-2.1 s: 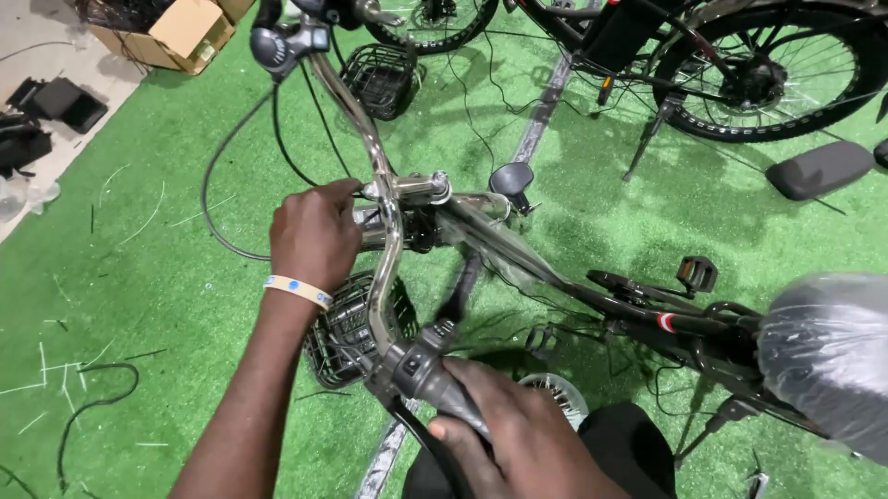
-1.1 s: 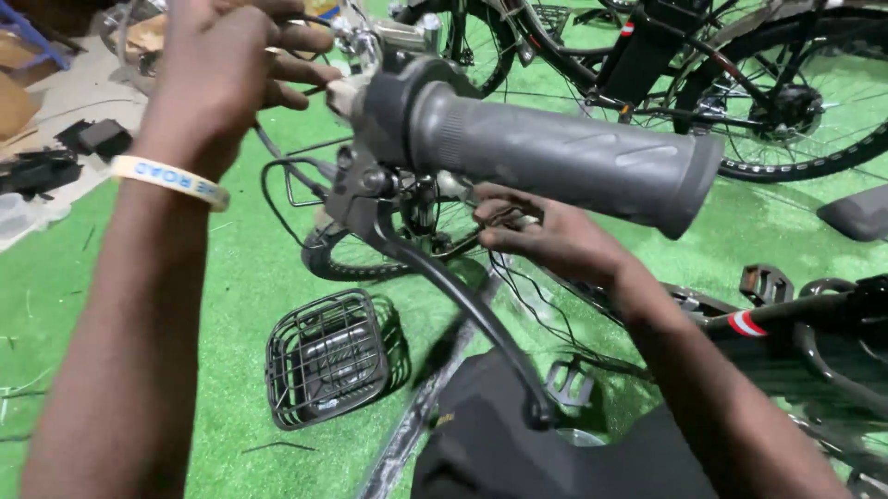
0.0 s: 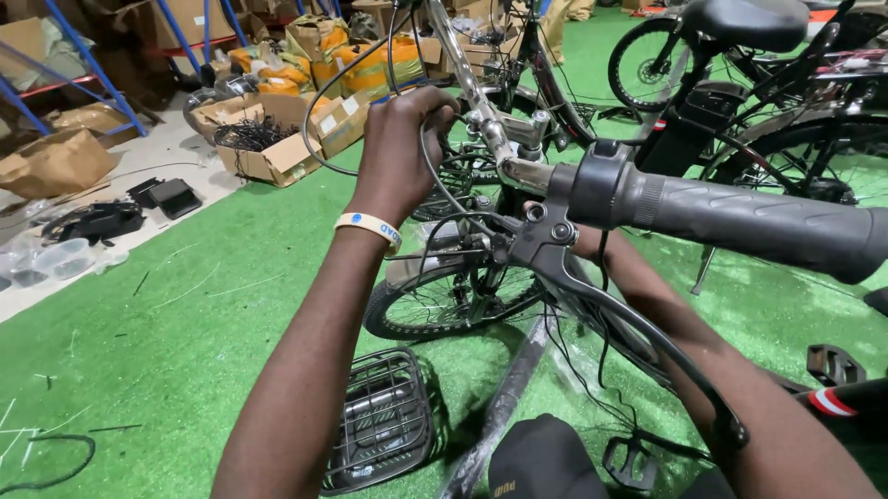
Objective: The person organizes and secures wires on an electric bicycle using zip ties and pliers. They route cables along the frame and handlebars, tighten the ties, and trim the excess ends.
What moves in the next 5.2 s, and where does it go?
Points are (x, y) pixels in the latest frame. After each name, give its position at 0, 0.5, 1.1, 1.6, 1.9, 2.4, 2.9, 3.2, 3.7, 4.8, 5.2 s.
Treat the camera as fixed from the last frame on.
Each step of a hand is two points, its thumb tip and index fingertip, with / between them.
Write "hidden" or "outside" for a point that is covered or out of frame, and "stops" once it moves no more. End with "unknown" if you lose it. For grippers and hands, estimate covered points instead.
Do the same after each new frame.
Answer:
left hand: (434, 118)/(457, 115) (440, 135)/(454, 129) (547, 296)/(550, 273) (523, 252)/(528, 248) (525, 275)/(530, 265) (538, 301)/(540, 284) (541, 295)/(538, 283) (547, 304)/(544, 292) (557, 312)/(550, 304) (558, 296)/(551, 296) (586, 294)/(567, 303)
right hand: (552, 190)/(533, 182) (548, 229)/(539, 217) (533, 206)/(532, 189) (557, 242)/(564, 229) (557, 275)/(576, 269) (587, 320)/(606, 320) (617, 339)/(620, 334) (611, 339)/(618, 337) (636, 334)/(641, 330) (669, 421)/(664, 416) (751, 471)/(736, 462)

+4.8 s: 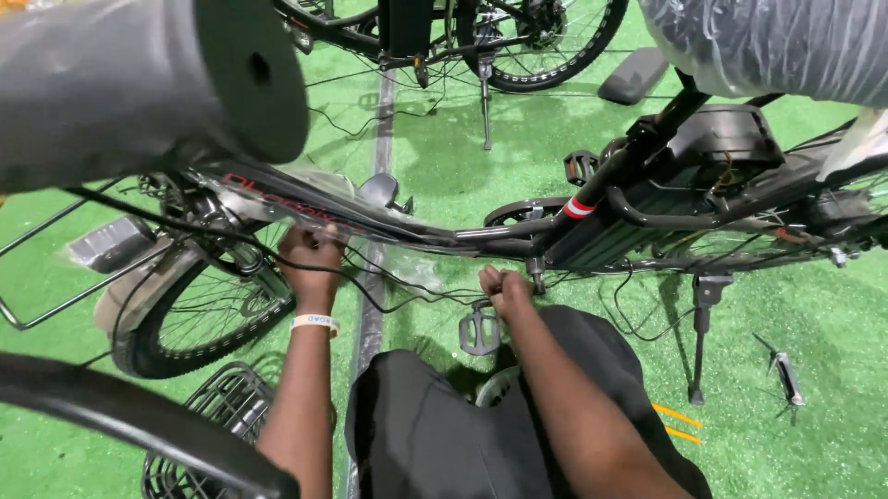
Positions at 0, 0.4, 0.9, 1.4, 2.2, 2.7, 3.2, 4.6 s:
thin steel brake cable: hidden hidden hidden hidden hidden hidden (845, 243) (828, 237)
left hand: (327, 226)/(321, 229) (350, 210)/(340, 228) (364, 198)/(338, 217) (362, 197)/(335, 213) (405, 215)/(374, 228) (508, 319)/(505, 310) (492, 266)/(494, 267) (512, 266)/(509, 268)
right hand: (504, 273)/(500, 270) (570, 278)/(559, 277) (541, 268)/(527, 262) (551, 275)/(556, 269) (554, 265)/(549, 262) (591, 269)/(590, 270) (607, 278)/(613, 276) (857, 214)/(836, 223)

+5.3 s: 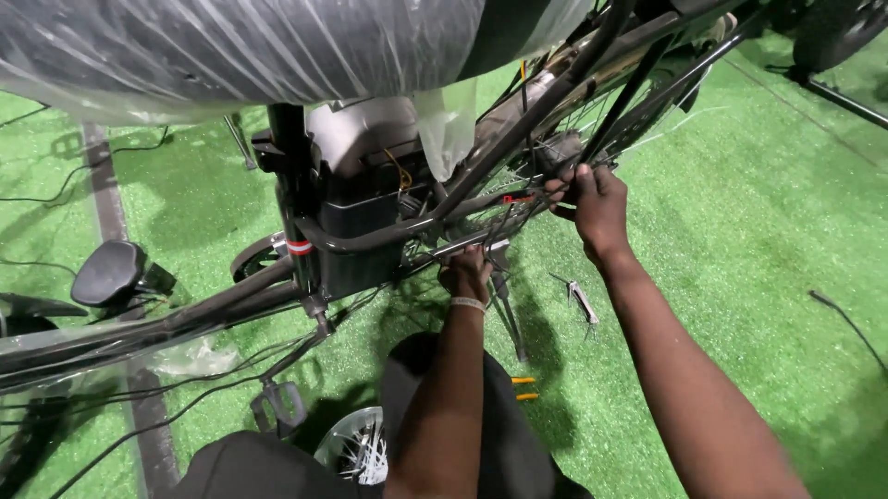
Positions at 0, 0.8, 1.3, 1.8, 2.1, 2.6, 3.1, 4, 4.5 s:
thin steel brake cable: (569, 183) (587, 179) (613, 166) (621, 158) (603, 159) (588, 160) (593, 170) (602, 162) (616, 161)
left hand: (482, 248)/(485, 247) (477, 247)/(469, 254) (594, 189)/(594, 194) (622, 151)/(595, 180) (608, 153)/(587, 189) (603, 152)/(578, 192) (615, 158)/(580, 192) (630, 149)/(597, 186) (621, 162)/(604, 191)
right hand: (583, 165)/(566, 176) (607, 162)/(608, 171) (647, 155)/(623, 161) (658, 166)/(649, 162) (618, 159)/(614, 143) (614, 166)/(601, 157) (616, 172)/(606, 170) (612, 170)/(616, 149) (645, 170)/(640, 167)

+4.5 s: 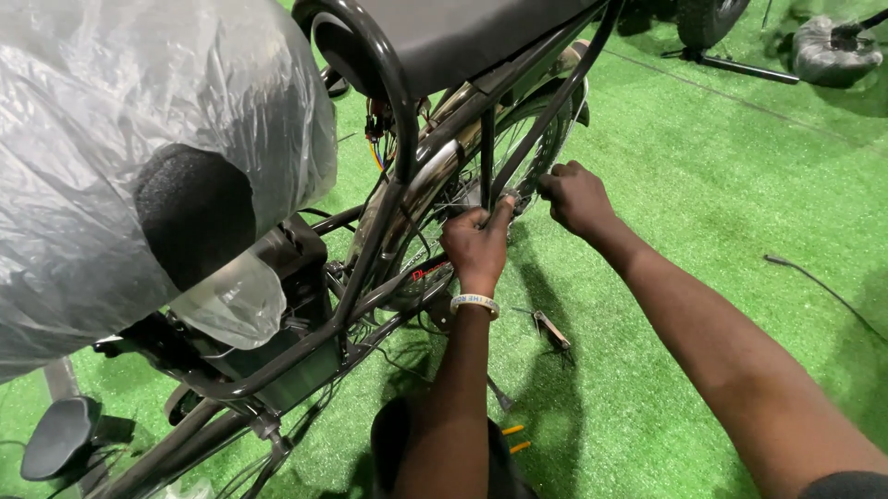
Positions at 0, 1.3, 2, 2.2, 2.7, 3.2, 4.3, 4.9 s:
folding hex key multi-tool: (551, 330) (551, 330) (551, 330) (551, 330) (551, 330) (551, 330) (536, 318) (561, 327)
thin steel brake cable: (529, 191) (484, 235) (487, 234) (489, 233) (488, 239) (487, 233) (455, 244) (460, 248)
left hand: (511, 206)/(505, 236) (471, 249)/(470, 256) (469, 255)/(473, 257) (470, 258)/(470, 258) (472, 256)/(475, 258) (484, 235)/(482, 229) (434, 280)/(442, 270) (431, 286)/(438, 271)
right hand: (554, 195)/(548, 194) (498, 210)/(497, 214) (507, 208)/(500, 217) (510, 206)/(499, 218) (512, 213)/(500, 220) (537, 256)/(540, 252) (514, 324)/(554, 323) (561, 323)/(561, 328)

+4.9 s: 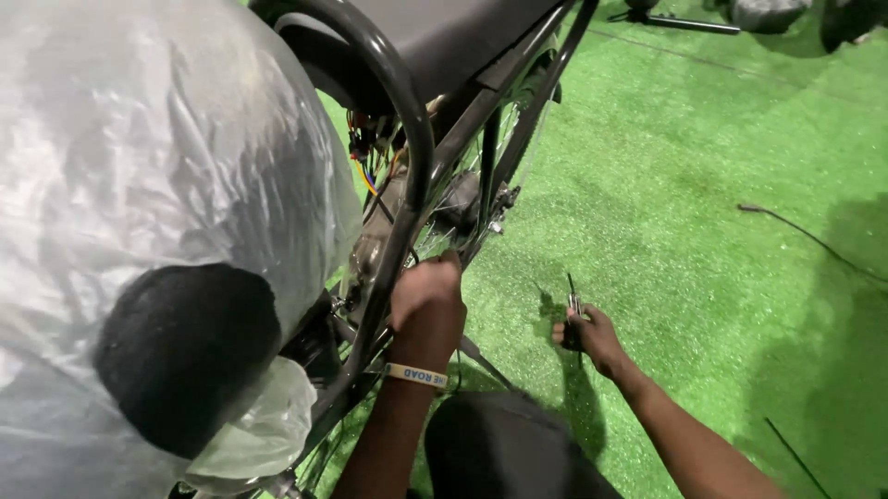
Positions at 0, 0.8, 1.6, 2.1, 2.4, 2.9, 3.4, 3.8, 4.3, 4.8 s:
folding hex key multi-tool: (574, 313) (596, 165) (531, 171) (540, 146) (538, 155) (534, 170) (548, 149) (532, 179) (530, 198) (534, 207)
thin steel brake cable: (465, 252) (489, 245) hidden hidden hidden hidden hidden hidden hidden hidden
left hand: (441, 297)/(445, 279) (487, 265)/(470, 261) (549, 185)/(547, 178) (534, 202)/(518, 197) (527, 193)/(524, 187) (534, 191)/(522, 190) (537, 203)/(530, 201) (536, 212)/(530, 206) (517, 235)/(514, 224) (520, 229)/(502, 246)
right hand: (569, 307)/(569, 310) (567, 163)/(578, 185) (528, 165)/(515, 169) (525, 149)/(525, 150) (532, 151)/(521, 150) (545, 166)/(544, 168) (554, 133)/(533, 141) (535, 157)/(523, 164) (532, 191)/(541, 180) (537, 190)/(521, 184)

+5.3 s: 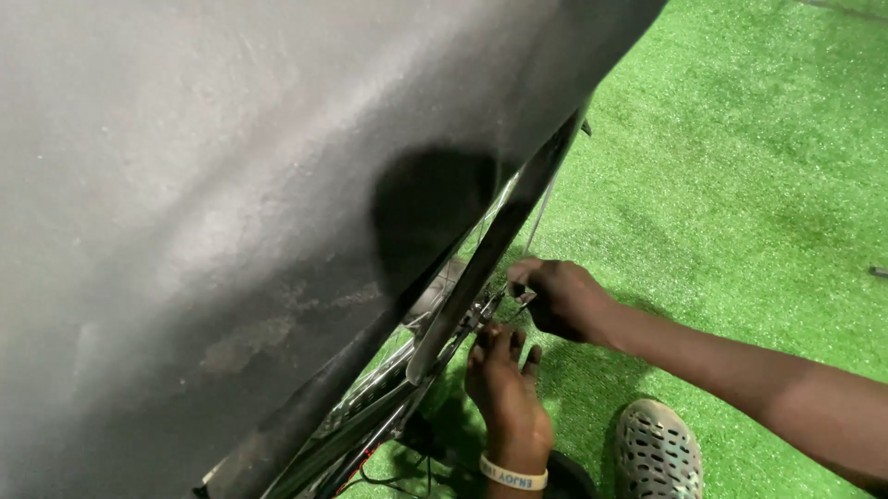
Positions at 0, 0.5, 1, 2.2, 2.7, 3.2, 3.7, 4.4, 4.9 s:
folding hex key multi-tool: (523, 295) (520, 309) (507, 310) (520, 274) (515, 286) (557, 259) (556, 238) (543, 249) (538, 252)
left hand: (507, 332)/(500, 324) (490, 317)/(498, 310) (491, 320)/(495, 315) (505, 329)/(489, 315) (502, 330)/(492, 314) (498, 314)/(493, 313) (509, 347)/(493, 345) (500, 322)/(497, 317) (502, 331)/(499, 315)
right hand: (534, 285)/(514, 291) (511, 310)/(499, 308) (510, 303)/(493, 306) (529, 275)/(506, 268) (520, 280)/(512, 294) (569, 272)/(531, 248) (576, 246)/(563, 223) (522, 264)/(522, 217) (536, 261)/(526, 232)

